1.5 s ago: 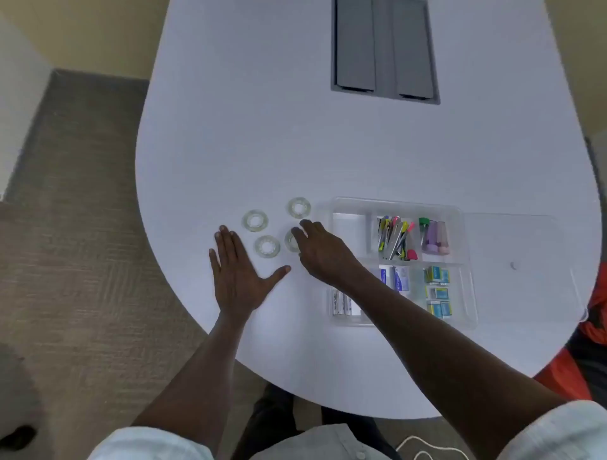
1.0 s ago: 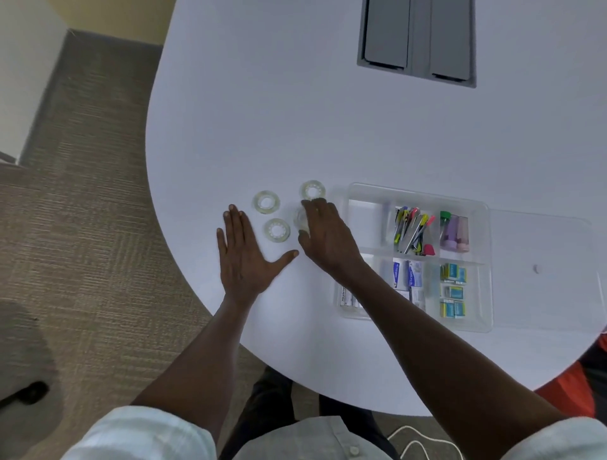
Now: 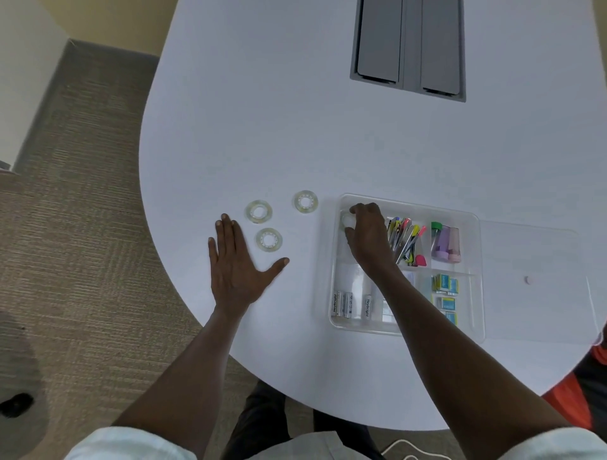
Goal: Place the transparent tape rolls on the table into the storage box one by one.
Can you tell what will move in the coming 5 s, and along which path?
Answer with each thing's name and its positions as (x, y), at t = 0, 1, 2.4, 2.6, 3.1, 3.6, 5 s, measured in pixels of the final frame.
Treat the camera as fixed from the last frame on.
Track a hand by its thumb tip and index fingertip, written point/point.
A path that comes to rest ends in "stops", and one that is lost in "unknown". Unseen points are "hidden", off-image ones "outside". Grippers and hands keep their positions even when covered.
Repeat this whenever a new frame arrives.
transparent tape roll: (269, 239) (267, 235) (347, 245) stops
transparent tape roll: (305, 201) (305, 201) (305, 201) (305, 201) (305, 202) (298, 205) (351, 221)
right hand: (354, 232)/(354, 214) (275, 247)/(274, 238) (368, 242)/(361, 225) (368, 239)/(362, 224) (316, 208)/(313, 197) (305, 210)/(294, 192) (347, 229)/(361, 208)

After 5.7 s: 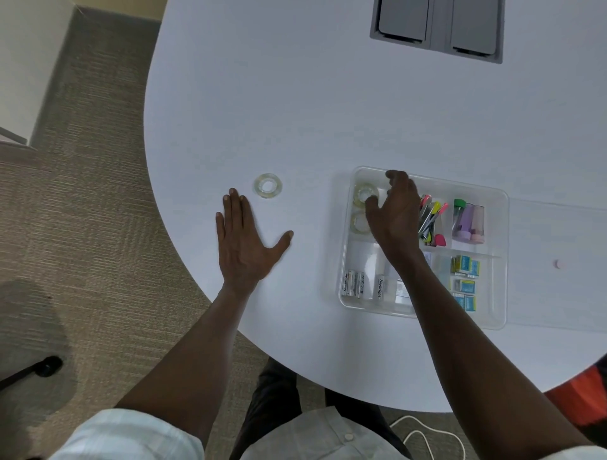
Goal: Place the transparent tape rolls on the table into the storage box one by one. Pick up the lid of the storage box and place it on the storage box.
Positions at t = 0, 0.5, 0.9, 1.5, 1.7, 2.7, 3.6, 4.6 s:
transparent tape roll: (267, 185) (267, 185) (274, 192) (384, 210) (378, 214) (363, 221) stops
clear plastic box lid with red sticker: (558, 264) (558, 264) (558, 264) (558, 264) (558, 264) (558, 264) (558, 264) (570, 273)
left hand: (288, 230)/(236, 199) (287, 230)/(237, 199) (286, 229)/(237, 200) (288, 230)/(237, 199) (288, 230)/(238, 199) (288, 230)/(238, 199) (289, 229)/(238, 198) (485, 252)/(456, 213)
right hand: (373, 197)/(388, 174) (292, 198)/(268, 169) (288, 204)/(277, 192) (376, 223)/(392, 199) (367, 226)/(383, 201) (380, 219)/(384, 195) (390, 219)/(395, 201) (539, 285)/(538, 287)

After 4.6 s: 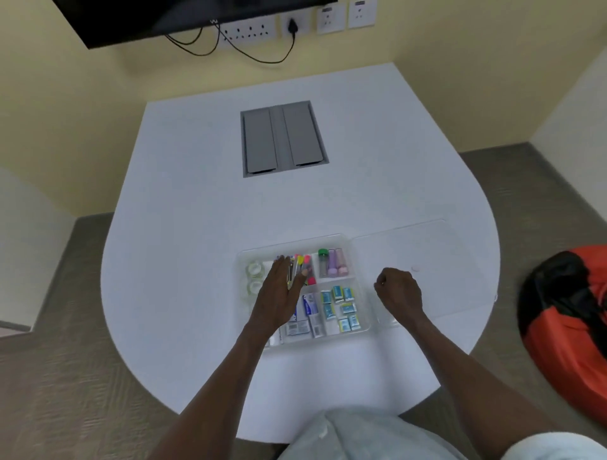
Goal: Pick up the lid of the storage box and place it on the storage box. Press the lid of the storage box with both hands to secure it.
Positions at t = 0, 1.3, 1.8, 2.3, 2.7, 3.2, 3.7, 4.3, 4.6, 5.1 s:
clear plastic box lid with red sticker: (416, 270) (416, 230) (328, 170) (311, 227) (304, 277) (298, 283) (299, 287) stops
left hand: (301, 274)/(287, 257) (316, 249)/(307, 241) (293, 221)/(285, 219) (247, 267)/(244, 260) (238, 306)/(237, 295) (230, 324)/(232, 306) (235, 329)/(233, 314) (271, 347)/(237, 331) (268, 352)/(244, 349) (272, 351)/(233, 297)
right hand: (381, 285)/(381, 287) (410, 245)/(402, 238) (373, 179)/(389, 189) (378, 239)/(384, 230) (367, 293)/(371, 292) (362, 296)/(364, 291) (367, 299)/(366, 286) (361, 335)/(367, 315) (366, 334)/(373, 322) (364, 329)/(362, 271)

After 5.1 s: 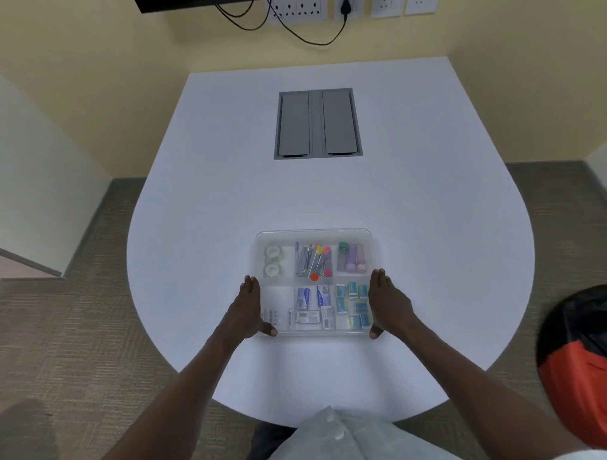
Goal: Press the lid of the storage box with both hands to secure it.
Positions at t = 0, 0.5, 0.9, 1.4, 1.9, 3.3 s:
left hand: (280, 334)/(248, 275) (283, 336)/(253, 265) (282, 334)/(256, 262) (283, 303)/(282, 233) (287, 301)/(291, 233) (299, 307)/(260, 291)
right hand: (374, 329)/(381, 271) (375, 308)/(376, 261) (361, 324)/(374, 259) (353, 282)/(341, 231) (352, 270)/(338, 230) (339, 307)/(357, 276)

